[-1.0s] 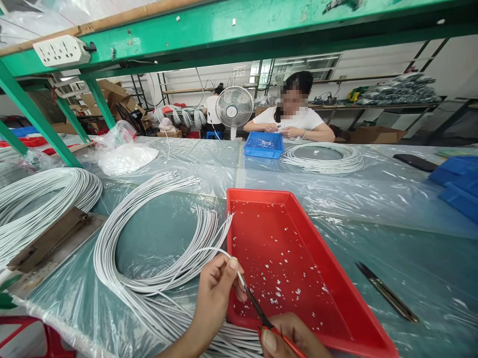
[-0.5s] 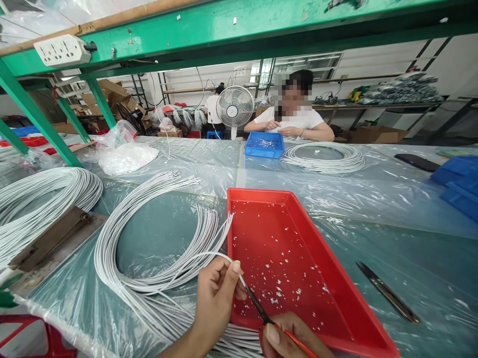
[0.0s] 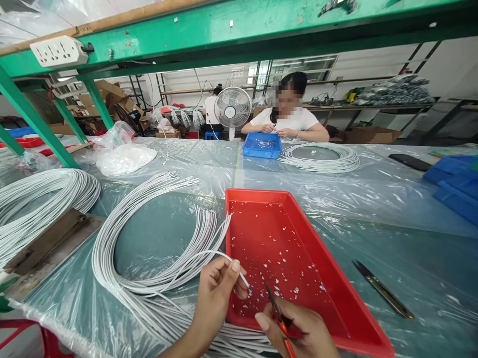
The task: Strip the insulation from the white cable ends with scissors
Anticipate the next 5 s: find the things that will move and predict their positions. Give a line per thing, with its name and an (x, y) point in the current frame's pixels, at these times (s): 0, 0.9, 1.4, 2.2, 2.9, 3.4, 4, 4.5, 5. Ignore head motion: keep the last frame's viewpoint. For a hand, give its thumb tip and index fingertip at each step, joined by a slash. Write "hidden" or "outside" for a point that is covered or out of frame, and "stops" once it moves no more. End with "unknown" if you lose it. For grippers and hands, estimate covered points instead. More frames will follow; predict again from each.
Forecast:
orange-handled scissors: (280, 320) (303, 292) (304, 303) (308, 307) (306, 304) (292, 297) (310, 295) (314, 296) (302, 314)
single white cable: (224, 256) (253, 281) (261, 286) (268, 290) (267, 289) (266, 295) (264, 289) (259, 288) (243, 269)
left hand: (242, 259)/(247, 276) (268, 300)/(274, 331) (257, 294)/(269, 286) (264, 295)/(273, 292) (269, 287)/(273, 300) (272, 293)/(273, 304) (264, 292)/(268, 295) (276, 322)/(288, 317) (253, 270)/(264, 280)
right hand: (253, 313)/(269, 331) (266, 288)/(271, 284) (269, 294)/(269, 286) (276, 295)/(277, 290) (273, 291)/(275, 293) (280, 280)/(273, 273) (284, 278)/(276, 273) (280, 286)/(281, 287) (271, 294)/(264, 297)

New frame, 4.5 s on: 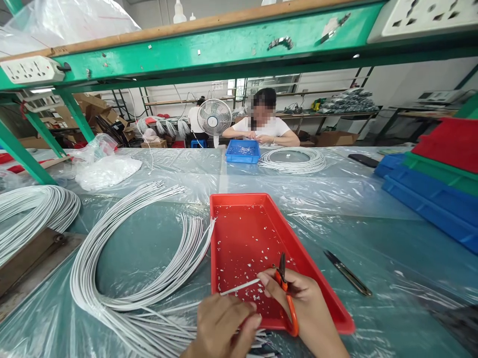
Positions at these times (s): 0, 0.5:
orange-handled scissors: (285, 287) (274, 305)
single white cable: (239, 287) (223, 271)
left hand: (254, 317)/(263, 309) (232, 270)/(243, 279)
right hand: (257, 282)/(258, 283) (248, 291)/(243, 294)

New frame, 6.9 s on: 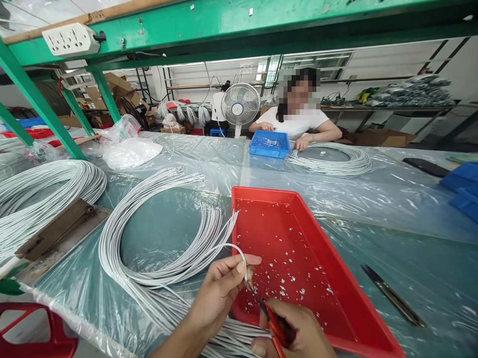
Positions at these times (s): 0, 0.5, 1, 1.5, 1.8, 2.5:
orange-handled scissors: (271, 320) (272, 318) (273, 316) (275, 313) (276, 311) (279, 324)
single white cable: (233, 247) (235, 248) (234, 253) (235, 253) (236, 254) (237, 257)
left hand: (247, 263)/(258, 256) (250, 264)/(261, 259) (247, 268)/(260, 264) (250, 270)/(262, 266) (251, 271)/(266, 270) (252, 274)/(269, 276)

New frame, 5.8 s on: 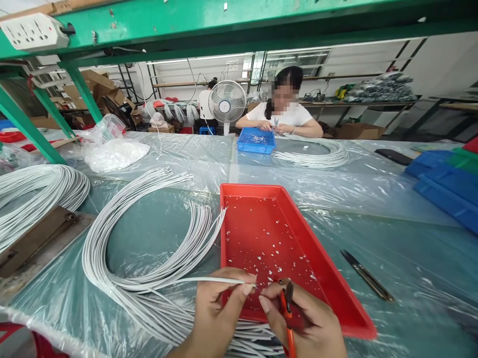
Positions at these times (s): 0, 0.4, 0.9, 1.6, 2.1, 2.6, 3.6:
orange-handled scissors: (288, 312) (285, 312) (283, 311) (284, 313) (276, 309) (276, 319) (299, 313)
single white cable: (226, 280) (229, 290) (230, 291) (230, 286) (230, 287) (230, 274) (243, 274)
left hand: (250, 285)/(258, 284) (252, 290)/(264, 289) (255, 294)/(265, 290) (253, 287)/(259, 284) (256, 289)/(263, 287) (255, 281)/(256, 279) (257, 278)/(268, 276)
right hand: (263, 298)/(266, 302) (265, 297)/(266, 298) (270, 298)/(271, 300) (269, 295)/(268, 293) (270, 299)/(266, 293) (270, 311)/(260, 304) (276, 292)/(271, 290)

